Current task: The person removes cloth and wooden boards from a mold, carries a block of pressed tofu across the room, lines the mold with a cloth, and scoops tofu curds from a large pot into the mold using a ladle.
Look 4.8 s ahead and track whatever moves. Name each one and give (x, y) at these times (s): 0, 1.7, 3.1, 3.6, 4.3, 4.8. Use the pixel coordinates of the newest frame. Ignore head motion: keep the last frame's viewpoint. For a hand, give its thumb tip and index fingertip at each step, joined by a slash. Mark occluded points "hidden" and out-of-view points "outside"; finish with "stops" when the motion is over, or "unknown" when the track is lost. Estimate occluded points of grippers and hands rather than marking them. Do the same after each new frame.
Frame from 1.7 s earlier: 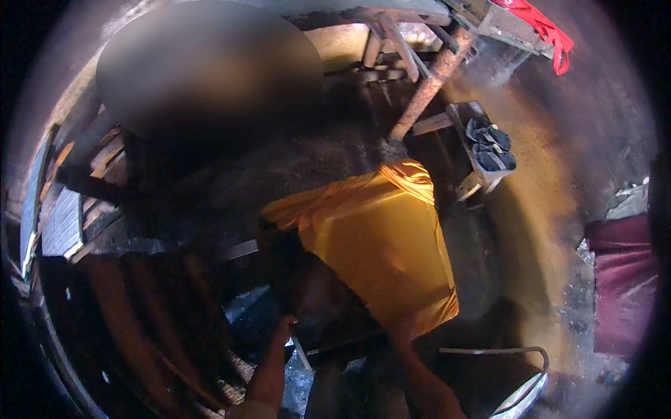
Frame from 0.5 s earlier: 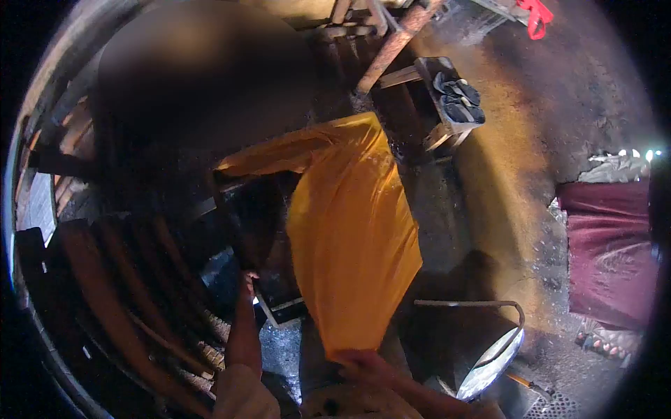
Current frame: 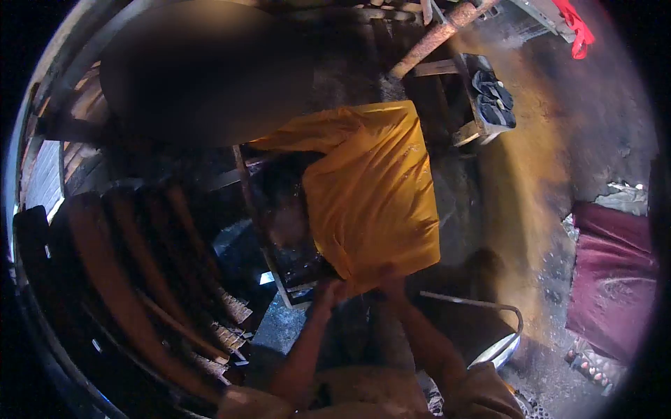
yellow cloth: (369, 194) (364, 187) (628, 279) hidden hidden (108, 398)
left hand: (335, 278)/(340, 279) (300, 253)/(291, 250) unknown

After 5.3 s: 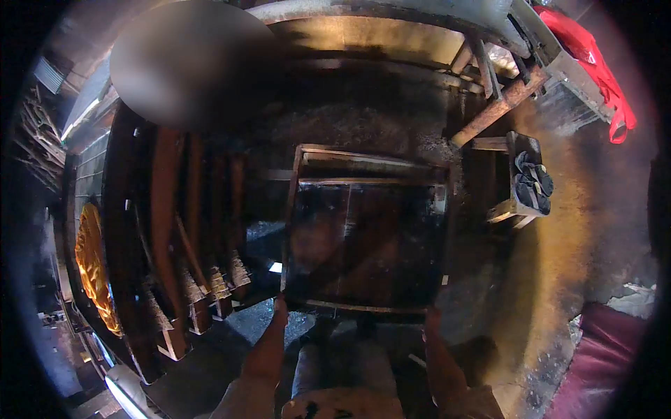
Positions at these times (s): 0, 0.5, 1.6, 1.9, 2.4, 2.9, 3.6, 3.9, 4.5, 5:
dark reddish wooden tray: (365, 239) (364, 236) (107, 211) (106, 217) stops
white cloth: hidden hidden (367, 224) (367, 224) (367, 224) (360, 225) (357, 219) (344, 222) (326, 229) (302, 221)
left hand: (282, 292)/(284, 294) (254, 301)/(256, 301) (109, 357)/(112, 349) (98, 335)/(101, 333) (236, 343)/(237, 340) (349, 279)/(336, 263) (479, 261)/(469, 248) (416, 266)/(398, 256) (329, 272)/(326, 264) (311, 275)/(296, 267)
right hand: (426, 307)/(426, 307) (462, 321)/(458, 317) (114, 261)/(124, 255) (103, 266)/(118, 262) (375, 293)/(377, 287) (389, 213)/(385, 195) (486, 233)/(487, 224) (476, 237)/(478, 229) (346, 214)/(347, 203) (326, 236)/(325, 226)

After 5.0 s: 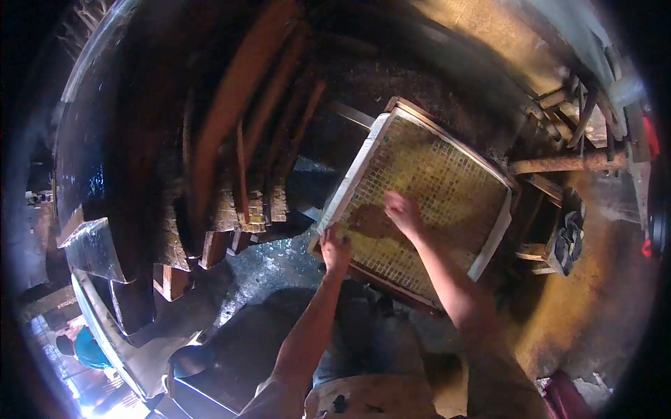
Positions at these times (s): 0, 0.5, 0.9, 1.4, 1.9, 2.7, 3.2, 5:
woven bamboo mat: (421, 197) (435, 217) (560, 227) hidden (83, 71) stops
white cloth: (354, 178) (415, 210) (415, 210) (415, 210) (415, 210) (431, 200) (499, 122) (414, 258)
left hand: (345, 240)/(333, 225) (383, 232)/(371, 223) unknown
right hand: (385, 207)/(386, 195) (426, 331)/(426, 329) (523, 363)/(515, 352) unknown

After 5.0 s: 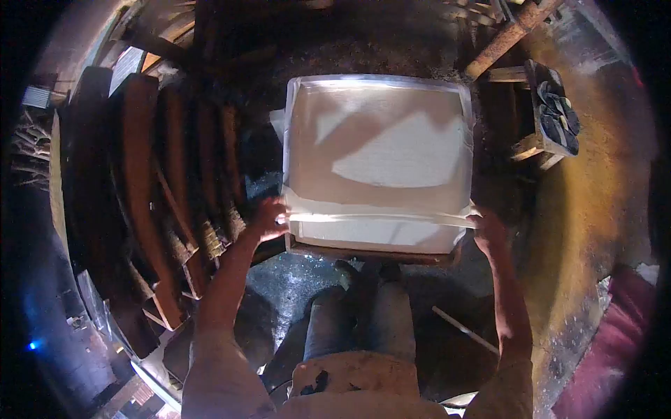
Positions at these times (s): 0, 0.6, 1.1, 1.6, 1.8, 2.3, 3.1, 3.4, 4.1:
white cloth: (377, 215) (373, 291) (370, 258) (487, 136) (490, 128) (274, 187) stops
left hand: (287, 223)/(286, 214) (275, 306)/(272, 302) (277, 166)/(280, 165) (270, 158)/(278, 162) (276, 157)/(285, 163) (257, 170)/(256, 172) (244, 283)/(237, 279) (243, 303)/(244, 298) (229, 392)/(236, 385)
right hand: (480, 225)/(471, 217) (460, 329)/(460, 325) (478, 177)/(478, 174) (520, 127)/(512, 126) (528, 144)/(527, 145) (471, 224)/(476, 222) (417, 331)/(423, 323) (403, 342)/(411, 333) (328, 349)/(330, 340)

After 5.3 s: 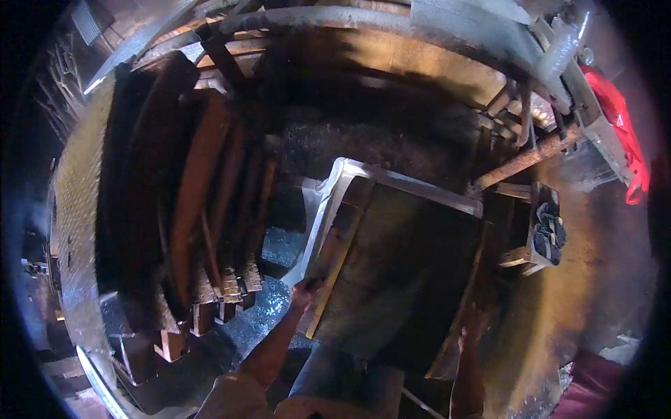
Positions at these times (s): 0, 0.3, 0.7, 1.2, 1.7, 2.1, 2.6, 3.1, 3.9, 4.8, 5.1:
white cloth: (325, 209) (325, 209) (325, 209) (325, 209) (311, 213) (303, 235) (359, 230) (369, 241) (399, 284) (305, 272) (303, 292)
wooden mold with grid bottom: (393, 189) (393, 189) (393, 189) (393, 189) (393, 189) (393, 189) (393, 189) (394, 260) (439, 289) (394, 255) (385, 257)
dark wooden board with battens: (398, 272) (390, 259) (401, 257) (385, 245) (408, 282) (408, 282) (408, 282) (424, 264) (470, 290) hidden hidden
left hand: (321, 284)/(320, 281) (315, 271)/(311, 274) (328, 260)/(319, 242) (342, 254)/(335, 234) (293, 277)/(289, 277) (277, 312)/(275, 316) (368, 334)/(364, 332) (417, 313)/(401, 300) (487, 331)/(486, 297) (292, 335)/(294, 335) (272, 319)/(276, 318)
right hand: (472, 306)/(472, 308) (462, 287)/(457, 289) (456, 282)/(464, 271) (434, 274)/(449, 261) (334, 168)/(328, 159) (306, 179)/(305, 175) (435, 198)/(432, 194) (450, 297)/(452, 290) (513, 322)/(518, 313) (312, 344)/(308, 323) (361, 341)/(365, 324)

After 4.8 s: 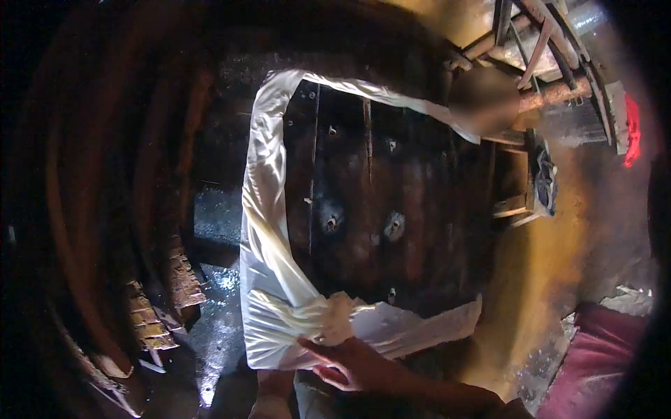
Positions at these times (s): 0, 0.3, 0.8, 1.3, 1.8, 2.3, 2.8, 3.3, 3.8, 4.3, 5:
white cloth: (275, 251) (281, 288) (252, 228) (262, 125) (368, 100) hidden hidden hidden hidden hidden hidden
wooden mold with grid bottom: (383, 209) (369, 214) (357, 219) (357, 219) (357, 219) (364, 210) (364, 215) (423, 208) hidden hidden hidden
left hand: (262, 336)/(263, 334) (231, 323)/(236, 319) (282, 353)/(290, 336) (286, 260)/(267, 239) (276, 83)/(252, 78) (275, 214)/(267, 215) (274, 223)/(257, 234) (253, 295)/(253, 268) unknown
right hand: (322, 374)/(305, 343) (389, 345)/(390, 318) (390, 362)/(391, 350) (485, 261)/(491, 251) (459, 123)/(472, 108) (472, 237)/(463, 235) (472, 236)/(459, 235) (562, 263)/(554, 251) unknown

